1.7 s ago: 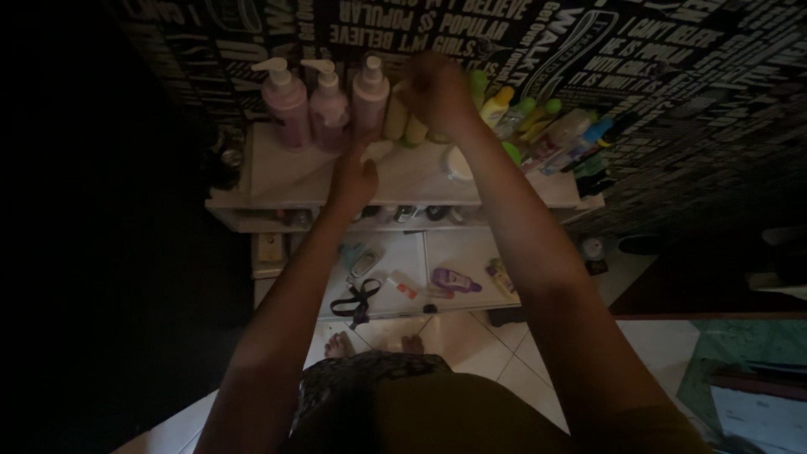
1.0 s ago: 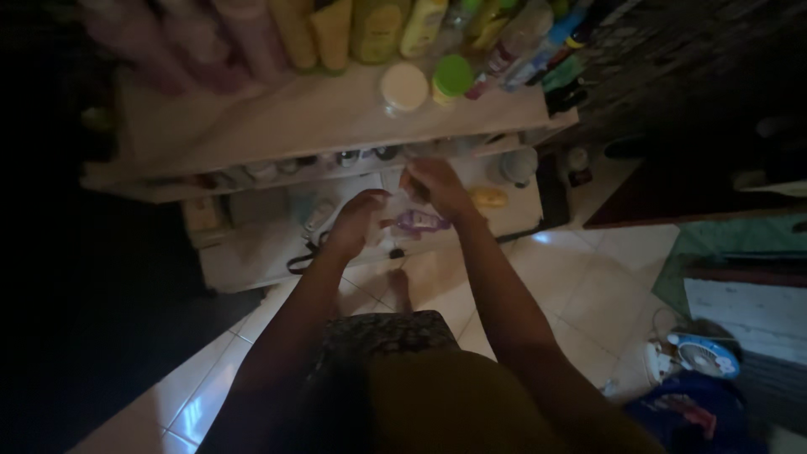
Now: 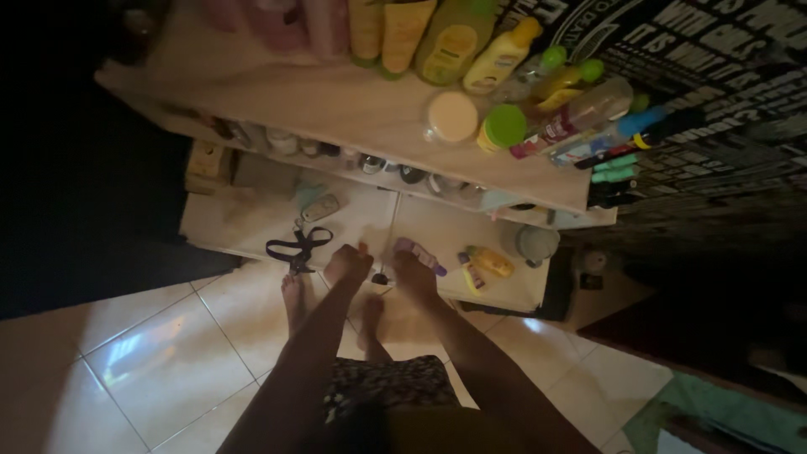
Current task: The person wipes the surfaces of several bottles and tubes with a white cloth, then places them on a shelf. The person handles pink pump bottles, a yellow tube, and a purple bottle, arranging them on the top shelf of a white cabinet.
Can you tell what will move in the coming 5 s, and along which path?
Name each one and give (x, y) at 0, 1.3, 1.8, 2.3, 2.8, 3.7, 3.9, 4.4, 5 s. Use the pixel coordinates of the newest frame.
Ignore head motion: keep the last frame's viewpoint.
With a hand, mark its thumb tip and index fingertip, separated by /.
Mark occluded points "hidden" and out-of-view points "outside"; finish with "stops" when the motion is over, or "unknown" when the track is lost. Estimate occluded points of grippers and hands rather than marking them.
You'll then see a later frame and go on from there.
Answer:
purple bottle: (421, 256) (421, 256) (421, 256) (421, 256) (424, 260) (414, 251) (396, 249) (334, 224) (264, 184)
orange lip gloss tube: (363, 248) (162, 52) (184, 55) (204, 58) stops
pink lip gloss tube: hidden (204, 46) (213, 55) (222, 63) stops
white wiping cloth: hidden (57, 77) (104, 30) (338, 223) (390, 263) (414, 243) (396, 231) (348, 223) (234, 189)
left hand: (366, 248)/(356, 256) (149, 40)/(139, 32) (154, 67)/(106, 30) (330, 230)/(327, 211) (382, 257)/(392, 249) (427, 270)/(410, 232) (408, 268)/(403, 236) (327, 233)/(342, 189) (279, 205)/(251, 119)
right hand: (399, 266)/(396, 260) (172, 37)/(192, 28) (163, 64)/(185, 43) (352, 231)/(357, 219) (438, 279)/(447, 257) (426, 237)/(426, 239) (395, 225)/(400, 230) (349, 201)/(336, 192) (253, 203)/(242, 180)

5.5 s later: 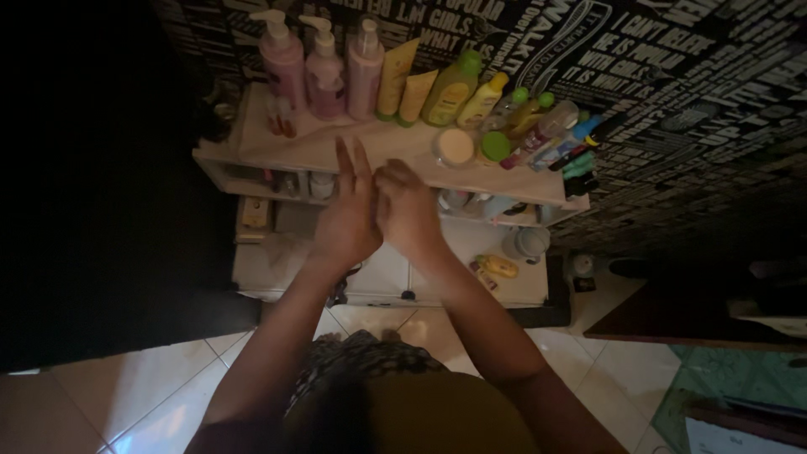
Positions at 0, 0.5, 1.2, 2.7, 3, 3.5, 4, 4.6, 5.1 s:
purple bottle: (340, 189) (335, 180) (311, 101) (314, 115) stops
white wiping cloth: (363, 194) (376, 201) (330, 119) (440, 256) (435, 256) (309, 245) (243, 238) (253, 218) (270, 213)
left hand: (375, 215)/(351, 143) (340, 166)/(316, 139) (276, 162)/(287, 154) (432, 243)/(428, 246) (438, 242)/(430, 243) (295, 245)/(291, 244) (221, 196)/(210, 198) (225, 164)/(225, 164) (240, 164)/(250, 162)
right hand: (381, 187)/(373, 177) (368, 203)/(370, 173) (305, 120)/(315, 104) (459, 253)/(450, 244) (440, 258)/(437, 261) (350, 236)/(345, 226) (216, 151)/(206, 142) (222, 138)/(218, 124) (226, 139)/(221, 124)

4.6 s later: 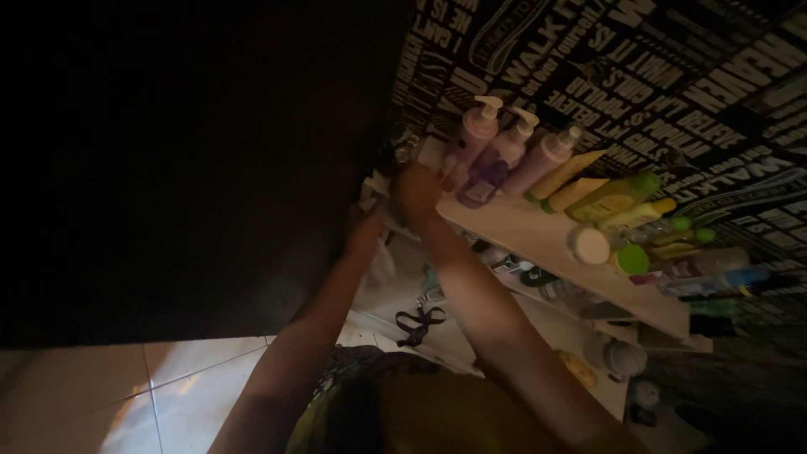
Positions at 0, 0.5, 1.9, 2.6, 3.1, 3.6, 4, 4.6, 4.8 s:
white wiping cloth: (381, 256) (389, 253) (382, 244) (388, 246) (394, 245) (432, 292) (481, 385) (509, 428) (510, 429)
bunch of wristwatches: (400, 150) (400, 150) (402, 150) (398, 146) (403, 158) (433, 256) (491, 328) (547, 380) (546, 380)
left hand: (382, 201)/(377, 198) (386, 201)/(393, 202) (381, 199)/(382, 198) (378, 201)/(381, 199) (376, 186)/(390, 197) (410, 228)/(425, 233) (480, 311)/(474, 339) (516, 387)/(519, 375) (520, 381)/(509, 375)
right hand: (401, 183)/(402, 170) (403, 185)/(403, 170) (392, 178)/(386, 154) (391, 173)/(382, 163) (391, 182)/(392, 166) (445, 270)/(451, 254) (520, 339)/(523, 334) (570, 376)/(565, 372) (570, 375)/(563, 370)

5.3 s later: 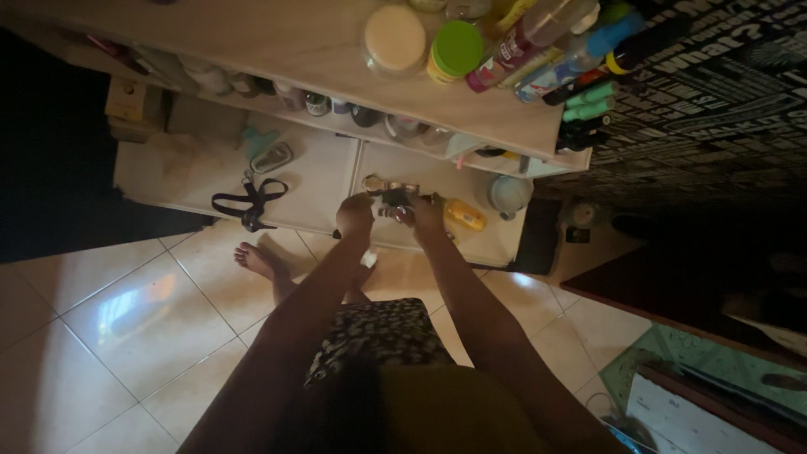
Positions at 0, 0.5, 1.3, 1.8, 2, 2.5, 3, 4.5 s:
white wiping cloth: (368, 259) (375, 205) (369, 183) stops
crumpled off-white wipe: (180, 158) (180, 158) (163, 153) (4, 104) outside outside outside hidden
bunch of wristwatches: (392, 199) (398, 180) stops
left hand: (368, 188)/(369, 191) (345, 169)/(350, 164) (198, 138)/(194, 144) (2, 85)/(34, 88) outside outside outside outside
right hand: (412, 195)/(425, 187) (363, 204)/(370, 189) (242, 199)/(242, 174) (41, 99)/(57, 77) outside outside outside outside

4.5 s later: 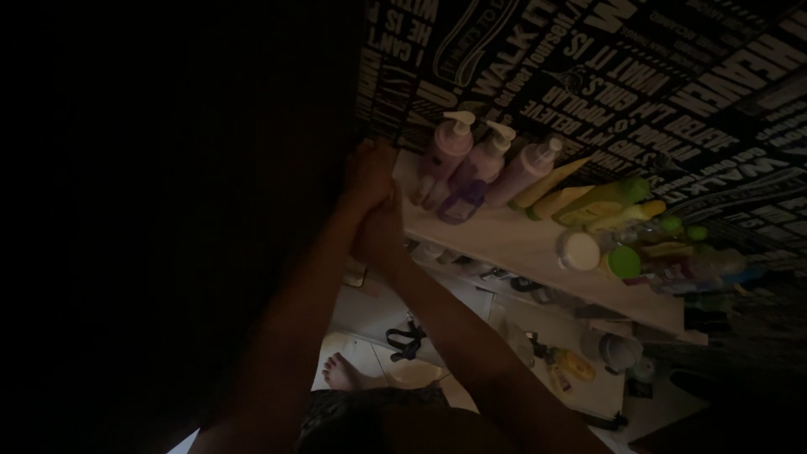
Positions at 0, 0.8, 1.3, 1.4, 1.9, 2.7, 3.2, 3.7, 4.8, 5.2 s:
white wiping cloth: (521, 349) (521, 349) (521, 349) (521, 349) (521, 349) (521, 349) (521, 349) (521, 349) (521, 349) (510, 390)
crumpled off-white wipe: hidden (358, 165) (353, 197) (353, 199) hidden hidden (367, 172) (357, 222) (465, 335) (465, 335)
left hand: (387, 155)/(381, 152) (340, 234)/(334, 211) (321, 238)/(331, 218) (318, 238)/(332, 216) (311, 248)/(326, 232) (314, 234)/(326, 224) (326, 232)/(333, 220) (332, 236)/(340, 225) (498, 366)/(470, 359) (502, 373)/(497, 368)
right hand: (344, 224)/(350, 195) (349, 196)/(351, 168) (347, 228)/(346, 198) (344, 239)/(343, 208) (321, 226)/(333, 204) (331, 218)/(337, 200) (352, 208)/(354, 191) (357, 250)/(355, 234) (547, 379)/(560, 374) (526, 396)/(527, 383)

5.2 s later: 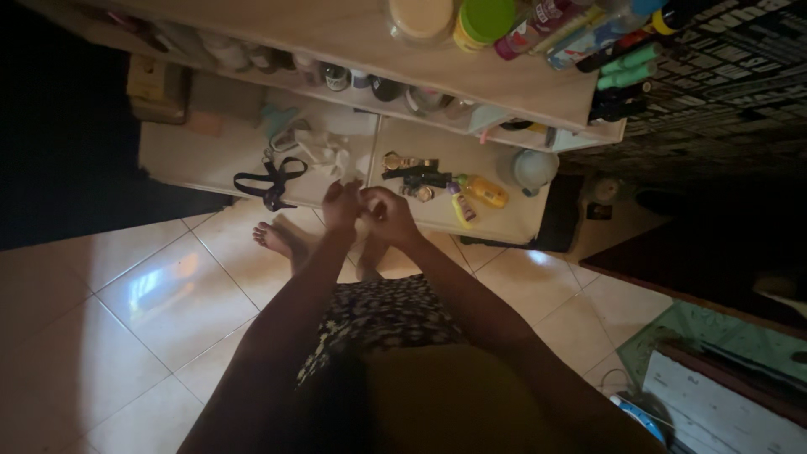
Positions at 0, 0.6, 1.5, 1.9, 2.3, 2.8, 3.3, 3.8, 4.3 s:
white wiping cloth: (362, 202) (351, 157) (341, 176) (341, 176) (341, 176) (341, 176) (336, 175) (304, 157) (322, 155)
black wristwatch: (406, 173) (406, 173) (395, 176) (417, 169) (390, 154) (286, 149) (259, 161) (288, 183) (311, 177)
left hand: (353, 184)/(354, 180) (356, 169)/(339, 150) (390, 205)/(392, 195) (404, 199)/(391, 178) (389, 186)/(387, 171) (297, 178)/(297, 167) (276, 187)/(268, 171) (295, 183)/(295, 167) (322, 185)/(314, 161)
right hand: (366, 206)/(370, 192) (416, 203)/(423, 186) (401, 188)/(401, 167) (426, 166)/(432, 163) (400, 152)/(402, 154) (375, 137)/(373, 137) (356, 175)/(357, 169) (333, 158)/(326, 157) (328, 145)/(339, 159)

